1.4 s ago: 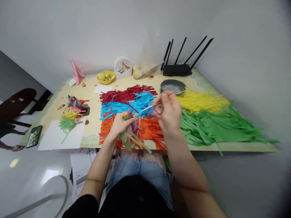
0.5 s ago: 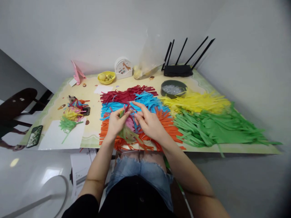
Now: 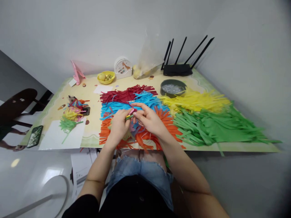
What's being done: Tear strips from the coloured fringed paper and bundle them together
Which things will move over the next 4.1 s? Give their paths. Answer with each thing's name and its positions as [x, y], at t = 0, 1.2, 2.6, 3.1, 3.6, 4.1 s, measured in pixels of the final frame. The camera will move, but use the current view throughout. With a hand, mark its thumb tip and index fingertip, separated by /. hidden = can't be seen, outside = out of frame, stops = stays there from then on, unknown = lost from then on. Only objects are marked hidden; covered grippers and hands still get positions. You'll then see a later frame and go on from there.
multicoloured paper tassel bundle: [132, 125] [132, 125] [135, 125] [136, 130] [135, 129] [133, 133]
needle with white string: hidden [136, 108] hidden [155, 104] [135, 111] hidden
left hand: [128, 117]/[135, 114] [136, 112]/[136, 112] [133, 113]/[136, 110] [137, 116]/[138, 115] [137, 116]/[134, 123] [138, 119]/[133, 125]
right hand: [133, 112]/[130, 107] [135, 105]/[133, 106] [136, 110]/[136, 102] [165, 96]/[163, 98] [133, 113]/[132, 115] [132, 115]/[131, 116]

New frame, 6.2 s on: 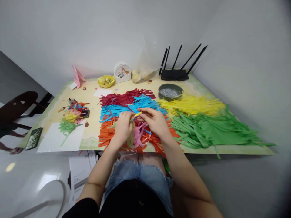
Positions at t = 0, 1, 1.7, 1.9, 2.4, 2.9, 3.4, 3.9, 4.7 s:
multicoloured paper tassel bundle: [137, 131] [133, 130] [134, 131] [133, 131] [133, 131] [134, 135] [131, 134] stops
multicoloured paper tassel bundle: [72, 117] [72, 117] [72, 117] [72, 117] [72, 117] [72, 117] [72, 117] [72, 114] [75, 112]
needle with white string: [138, 111] [139, 110] hidden hidden hidden [143, 115] [146, 114] [148, 111] [147, 109]
left hand: [131, 118]/[136, 117] [132, 115]/[133, 115] [135, 114]/[133, 114] [134, 114]/[133, 113] [132, 116]/[133, 115] [134, 130]/[135, 129] [77, 129]/[80, 126] [82, 118]/[83, 114] [86, 109]/[84, 107]
right hand: [137, 115]/[137, 112] [139, 111]/[139, 109] [135, 118]/[140, 117] [135, 118]/[141, 117] [133, 117]/[136, 109] [146, 109]/[149, 108] [145, 110]/[152, 108] [144, 108]/[151, 107] [145, 105]/[149, 106]

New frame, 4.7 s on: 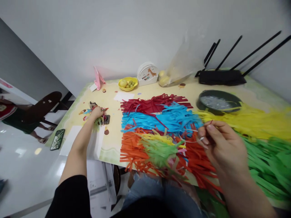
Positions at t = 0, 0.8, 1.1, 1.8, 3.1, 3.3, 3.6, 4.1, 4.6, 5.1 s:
multicoloured paper tassel bundle: [95, 115] [139, 141] [183, 179] [214, 209] [211, 198] [210, 196] [212, 198] [217, 199] [217, 194] [215, 204]
needle with white string: [205, 132] [168, 123] [189, 127] [192, 141] hidden hidden hidden hidden [191, 140] [189, 135]
left hand: [105, 112]/[104, 110] [142, 121]/[139, 118] [166, 131]/[162, 127] [193, 144]/[179, 137] [182, 141]/[181, 140] [179, 139]/[179, 136] [180, 139]/[179, 136] [179, 140]/[182, 142] [183, 145]/[187, 147] [190, 147]/[180, 141]
right hand: [203, 127]/[206, 127] [166, 128]/[165, 120] [189, 128]/[184, 125] [199, 144]/[187, 138] [193, 154]/[198, 146] [191, 155]/[199, 147] [191, 153]/[198, 147] [193, 150]/[188, 134] [197, 143]/[194, 142] [192, 139]/[185, 134]

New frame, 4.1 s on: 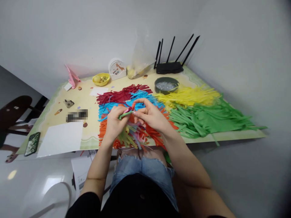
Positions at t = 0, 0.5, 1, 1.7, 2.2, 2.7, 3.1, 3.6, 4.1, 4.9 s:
needle with white string: hidden [134, 109] [132, 106] [133, 108] [139, 105] [133, 111] [134, 109] [139, 104] [148, 100] [137, 102]
left hand: [129, 113]/[131, 114] [133, 116]/[136, 116] [135, 115]/[132, 113] [131, 111]/[131, 112] [131, 112]/[125, 107] [134, 114]/[123, 112] [134, 115]/[125, 112] [136, 112]/[131, 109] [138, 115]/[138, 115] [128, 105]/[126, 104]
right hand: [131, 113]/[133, 106] [135, 109]/[137, 111] [132, 108]/[131, 107] [131, 105]/[136, 108] [136, 107]/[138, 104] [133, 113]/[137, 112] [132, 108]/[133, 108] [136, 106]/[139, 107] [148, 93]/[151, 96] [136, 103]/[136, 103]

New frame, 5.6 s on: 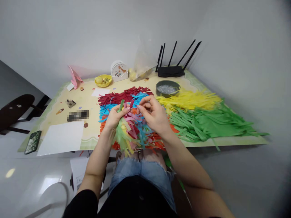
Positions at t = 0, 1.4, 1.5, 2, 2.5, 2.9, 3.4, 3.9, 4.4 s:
multicoloured paper tassel bundle: [129, 129] [134, 127] [135, 128] [126, 124] [123, 122] [121, 113] [123, 116] [125, 117] [128, 119]
needle with white string: [139, 106] [136, 104] [136, 104] [205, 66] hidden hidden hidden hidden hidden
left hand: [133, 109]/[131, 107] [139, 113]/[132, 115] [139, 113]/[131, 115] [126, 107]/[124, 108] [129, 101]/[129, 97] [107, 89]/[111, 92] [125, 100]/[124, 98] [126, 101]/[126, 99] [127, 105]/[130, 105]
right hand: [137, 106]/[141, 106] [136, 110]/[135, 113] [136, 104]/[137, 107] [209, 58]/[220, 60] [125, 94]/[125, 96] [131, 91]/[132, 92] [130, 99]/[129, 94] [129, 105]/[133, 101] [128, 105]/[131, 99]

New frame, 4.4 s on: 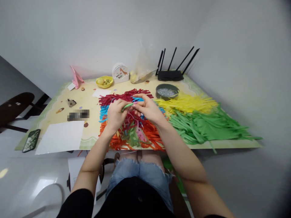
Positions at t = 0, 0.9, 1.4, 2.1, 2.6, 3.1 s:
multicoloured paper tassel bundle: [129, 119] [125, 119] [120, 115] [127, 119] [127, 120] [130, 121]
needle with white string: hidden [153, 90] [140, 96] [131, 102] [136, 101] [140, 100]
left hand: [129, 106]/[132, 106] [116, 117]/[114, 116] [102, 107]/[102, 105] [123, 104]/[125, 103] [128, 105]/[127, 102] [131, 112]/[132, 112]
right hand: [131, 106]/[133, 99] [150, 89]/[153, 90] [136, 98]/[138, 96] [130, 104]/[130, 104] [130, 109]/[133, 101] [140, 95]/[143, 98]

